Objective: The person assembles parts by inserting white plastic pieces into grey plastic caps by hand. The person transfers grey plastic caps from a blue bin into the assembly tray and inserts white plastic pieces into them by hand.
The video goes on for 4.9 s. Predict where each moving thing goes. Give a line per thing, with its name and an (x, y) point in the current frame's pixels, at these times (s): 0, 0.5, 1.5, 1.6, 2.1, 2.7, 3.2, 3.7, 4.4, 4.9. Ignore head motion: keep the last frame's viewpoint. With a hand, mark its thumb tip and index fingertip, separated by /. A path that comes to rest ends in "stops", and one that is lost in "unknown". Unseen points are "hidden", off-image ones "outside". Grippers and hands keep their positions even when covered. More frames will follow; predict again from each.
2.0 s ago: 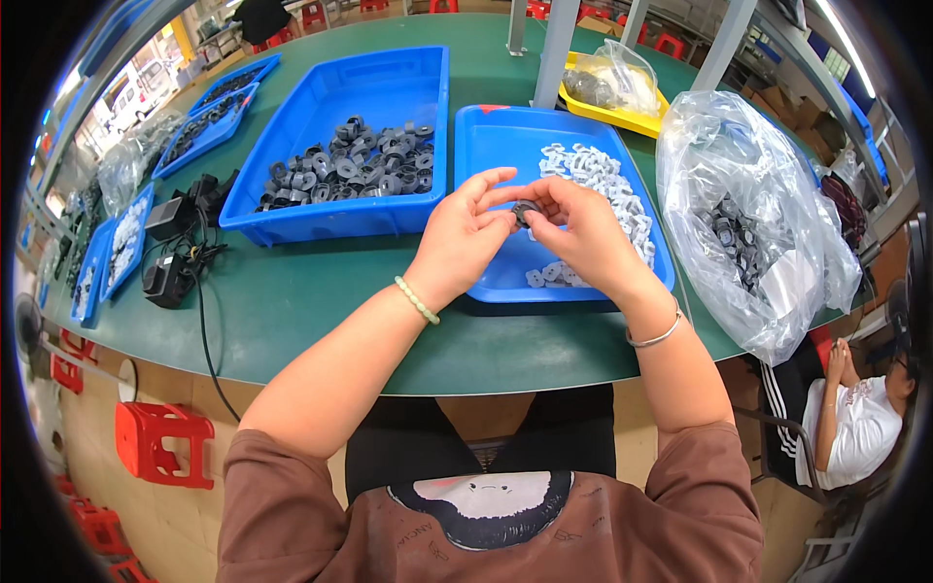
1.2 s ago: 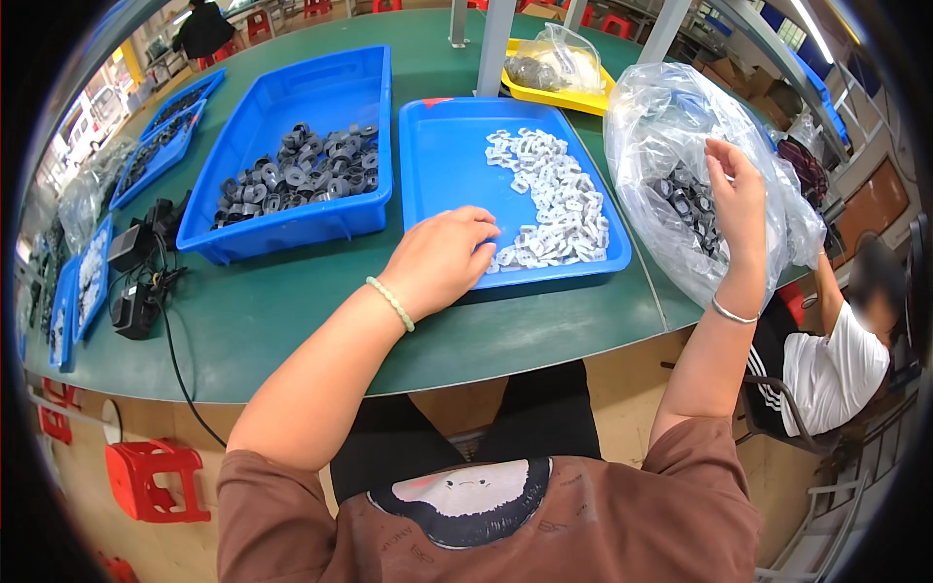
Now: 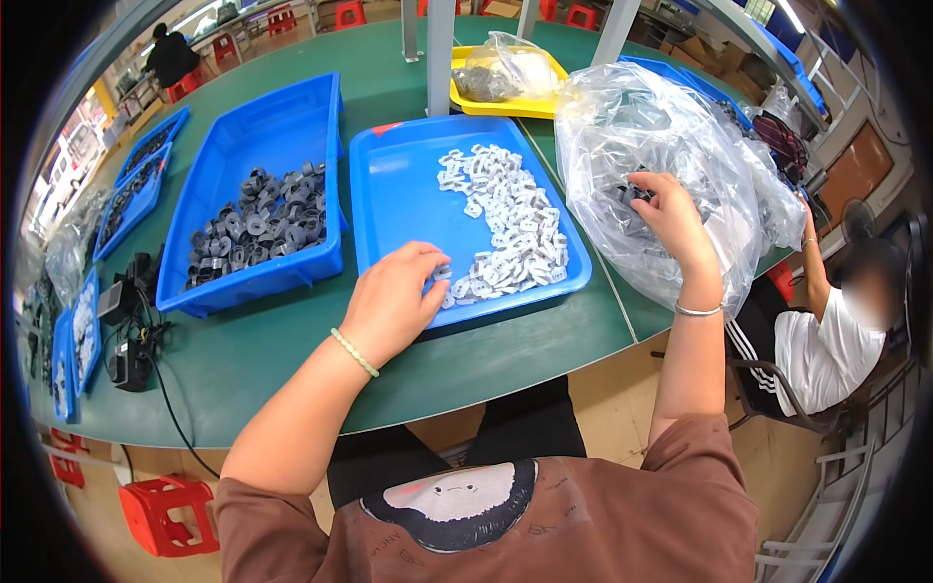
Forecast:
small white plastic insert: hidden (539, 203) (451, 201) (452, 197) (452, 216) hidden hidden hidden hidden hidden
handful of grey plastic caps: (257, 224) (257, 224) (257, 224) (257, 224) (257, 224) (252, 233) (249, 240) (248, 234) (239, 226) (248, 169)
left hand: (443, 285)/(442, 265) (442, 288)/(446, 273) (313, 240)/(311, 232) (317, 248)/(312, 235) (290, 251)/(294, 238) (241, 288)/(234, 211) (261, 280)/(250, 202) (261, 279)/(253, 205) (245, 248)/(257, 205) (261, 187)/(270, 155)
right hand: (639, 203)/(636, 180) (548, 211)/(539, 191) (450, 210)/(441, 186) (456, 208)/(447, 181) (459, 224)/(448, 206) (298, 232)/(291, 179) (285, 274)/(262, 203) (277, 267)/(259, 198) (257, 245)/(246, 199) (270, 181)/(248, 155)

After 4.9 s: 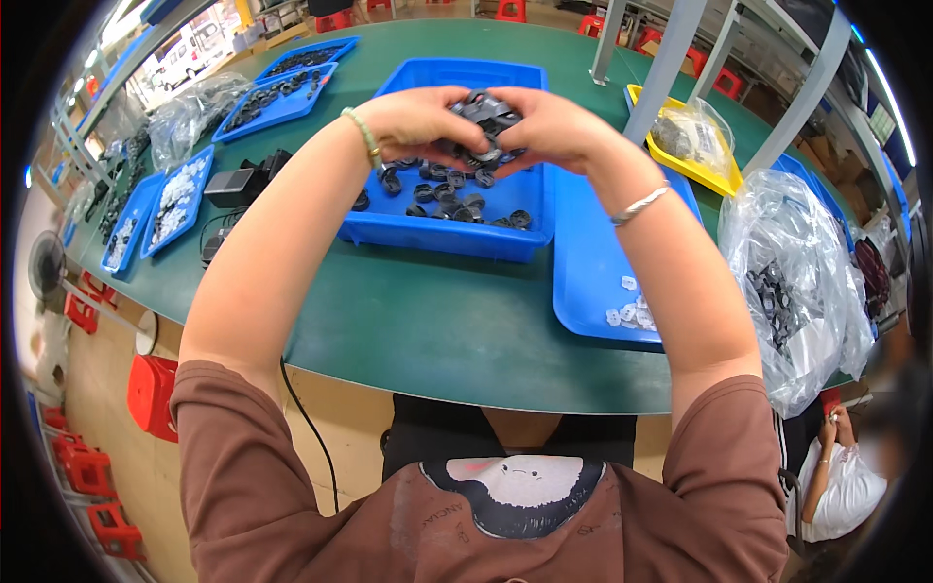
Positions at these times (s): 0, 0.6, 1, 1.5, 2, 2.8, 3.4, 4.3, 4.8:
handful of grey plastic caps: (485, 125) (612, 216) (599, 241) (599, 241) (599, 241) (599, 241) hidden hidden hidden
handful of grey plastic caps: (445, 194) (445, 194) (445, 194) (436, 191) (450, 186) (603, 149) (626, 219) hidden hidden
grey plastic cap: hidden hidden hidden hidden hidden hidden hidden (580, 229) (606, 236)
left hand: (489, 148)/(493, 120) (597, 259)/(597, 194) (511, 151)/(524, 109) (407, 229)/(403, 157) (441, 219)/(444, 170) (601, 177)/(592, 135) (613, 239)/(621, 221) (591, 244)/(595, 213) (606, 244)/(615, 215)
right hand: (495, 146)/(468, 109) (608, 238)/(591, 196) (642, 215)/(638, 178) (483, 230)/(475, 185) (459, 225)/(450, 171) (597, 189)/(585, 147) (649, 208)/(640, 186) (693, 255)/(690, 250) (676, 246)/(669, 237)

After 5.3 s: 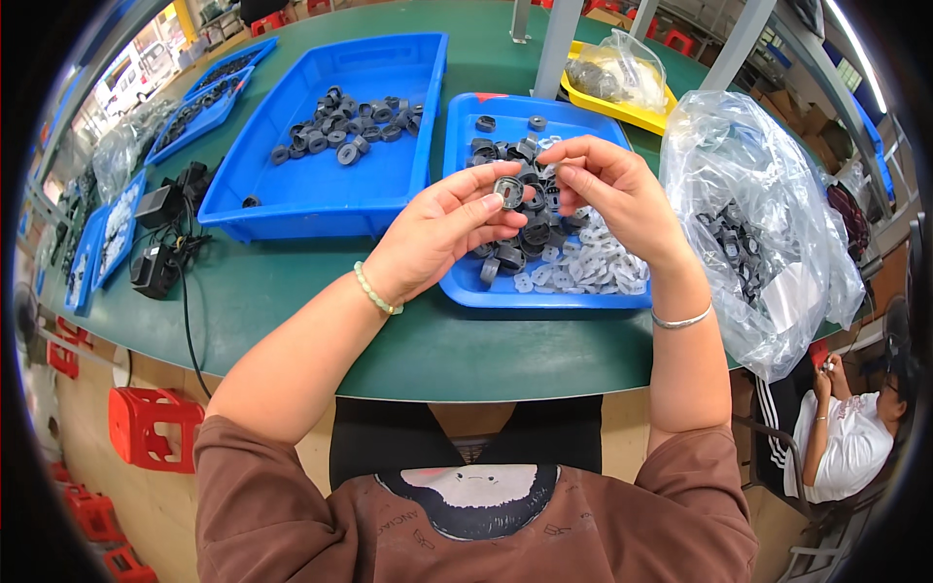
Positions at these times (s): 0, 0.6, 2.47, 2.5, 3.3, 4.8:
left hand: (499, 195)/(515, 168) (503, 207)/(509, 174) (500, 195)/(510, 179) (500, 196)/(510, 180) (503, 200)/(515, 181) (496, 189)/(497, 176)
right hand: (563, 172)/(545, 166) (530, 196)/(524, 186) (520, 193)/(510, 183) (520, 193)/(510, 184) (521, 200)/(512, 189) (514, 180)/(498, 176)

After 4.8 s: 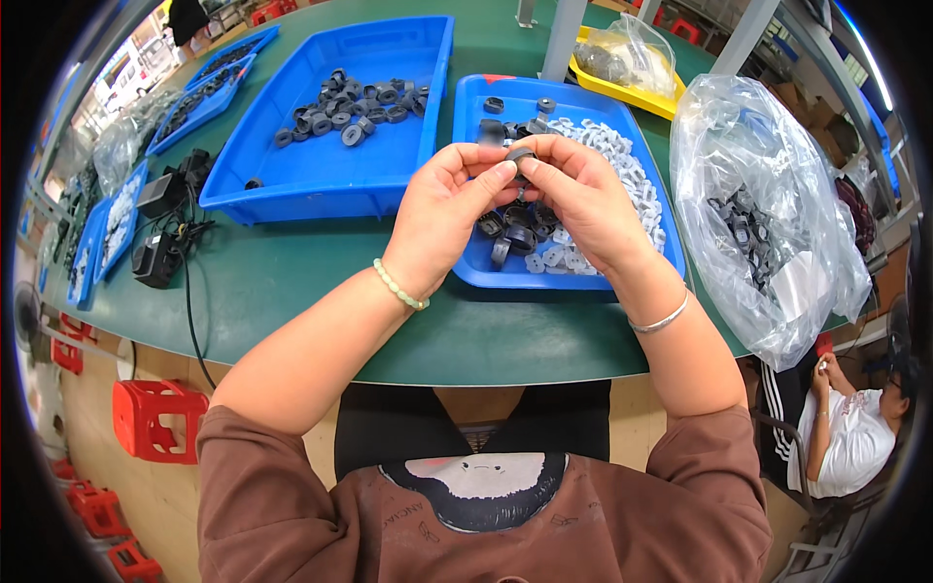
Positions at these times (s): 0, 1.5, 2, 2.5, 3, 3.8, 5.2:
grey plastic cap: (520, 160) (514, 161) (526, 172) (509, 183) (583, 139) hidden hidden
grey plastic cap: hidden hidden hidden hidden hidden (517, 216) (527, 183)
left hand: (507, 167)/(507, 155) (506, 169)/(505, 152) (513, 171)/(514, 155) (500, 172)/(511, 155) (523, 190)/(531, 163) (525, 237)/(527, 199) (522, 207)/(528, 165)
right hand: (526, 158)/(509, 155) (524, 160)/(504, 151) (532, 177)/(522, 168) (518, 209)/(535, 168) (595, 152)/(605, 139) (600, 203)/(597, 182) (577, 167)/(572, 158)

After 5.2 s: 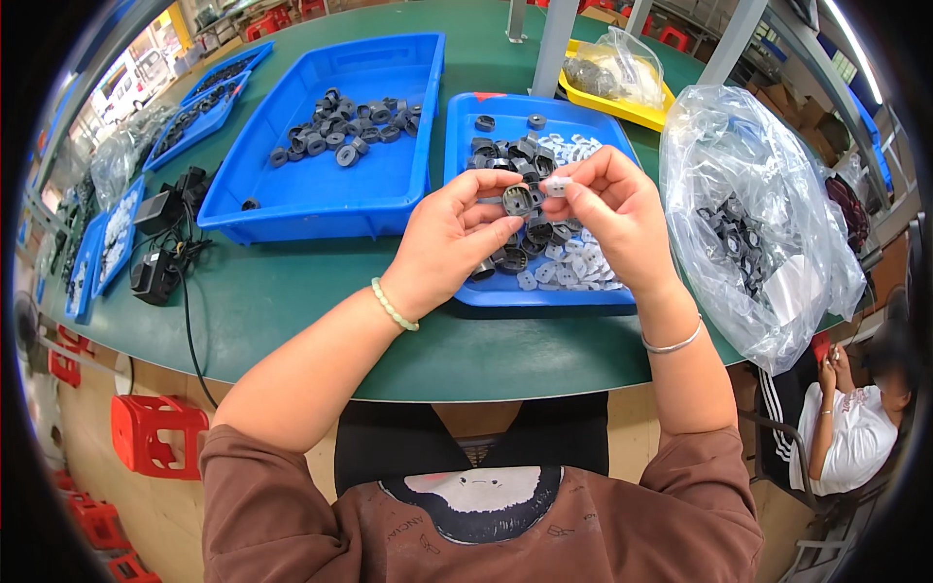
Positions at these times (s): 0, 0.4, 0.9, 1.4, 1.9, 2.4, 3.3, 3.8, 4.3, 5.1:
small white plastic insert: (555, 187) (527, 210) (519, 211) hidden hidden hidden hidden hidden hidden hidden
left hand: (514, 226)/(518, 183) (507, 228)/(511, 183) (518, 231)/(523, 189) (509, 195)/(516, 176) (516, 206)/(528, 187) (518, 213)/(521, 175) (518, 208)/(523, 182) (515, 204)/(520, 177) (520, 210)/(517, 176) (520, 212)/(520, 180)
right hand: (566, 185)/(562, 175) (539, 206)/(526, 197) (530, 208)/(532, 205) (547, 195)/(536, 175) (533, 205)/(524, 182) (530, 199)/(521, 188) (532, 211)/(528, 191) (535, 216)/(521, 195) (543, 203)/(531, 176) (537, 217)/(527, 193)

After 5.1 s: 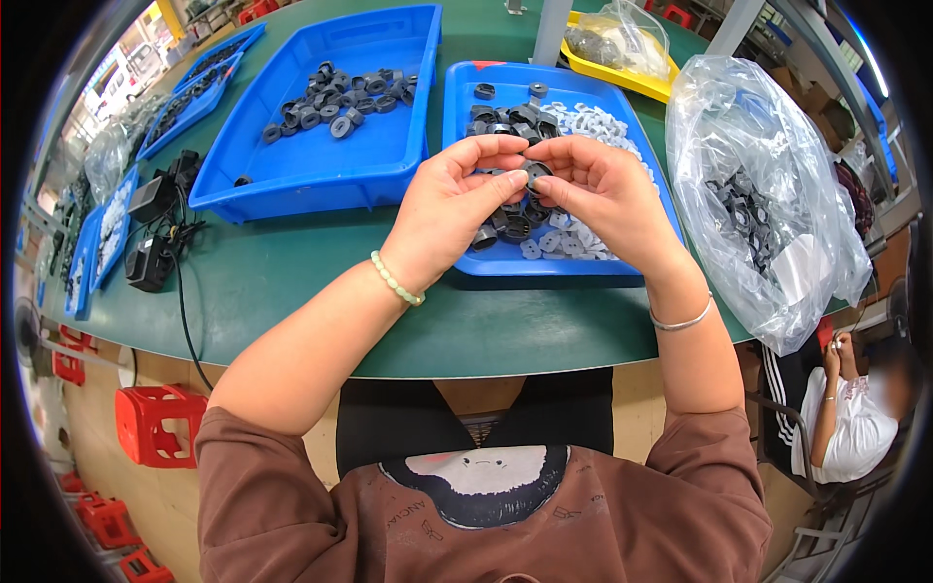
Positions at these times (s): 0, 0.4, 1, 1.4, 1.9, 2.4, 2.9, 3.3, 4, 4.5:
grey plastic cap: hidden hidden hidden hidden hidden hidden (519, 222) (518, 220) (506, 206) (510, 183)
small white plastic insert: hidden hidden hidden hidden hidden hidden hidden hidden (583, 167) (583, 193)
left hand: (522, 179)/(522, 147) (519, 177)/(521, 143) (507, 185)/(521, 157) (509, 180)/(523, 155) (526, 193)/(523, 168) (527, 244)/(544, 212) (522, 240)/(523, 220) (510, 234)/(517, 218) (529, 214)/(538, 162) (520, 206)/(529, 166)
right hand: (541, 184)/(530, 159) (541, 180)/(537, 149) (528, 203)/(544, 154) (534, 191)/(546, 168) (553, 197)/(552, 174) (764, 189)/(766, 167) (595, 201)/(595, 189) (589, 191)/(589, 181) (587, 171)/(589, 159) (592, 205)/(595, 193)

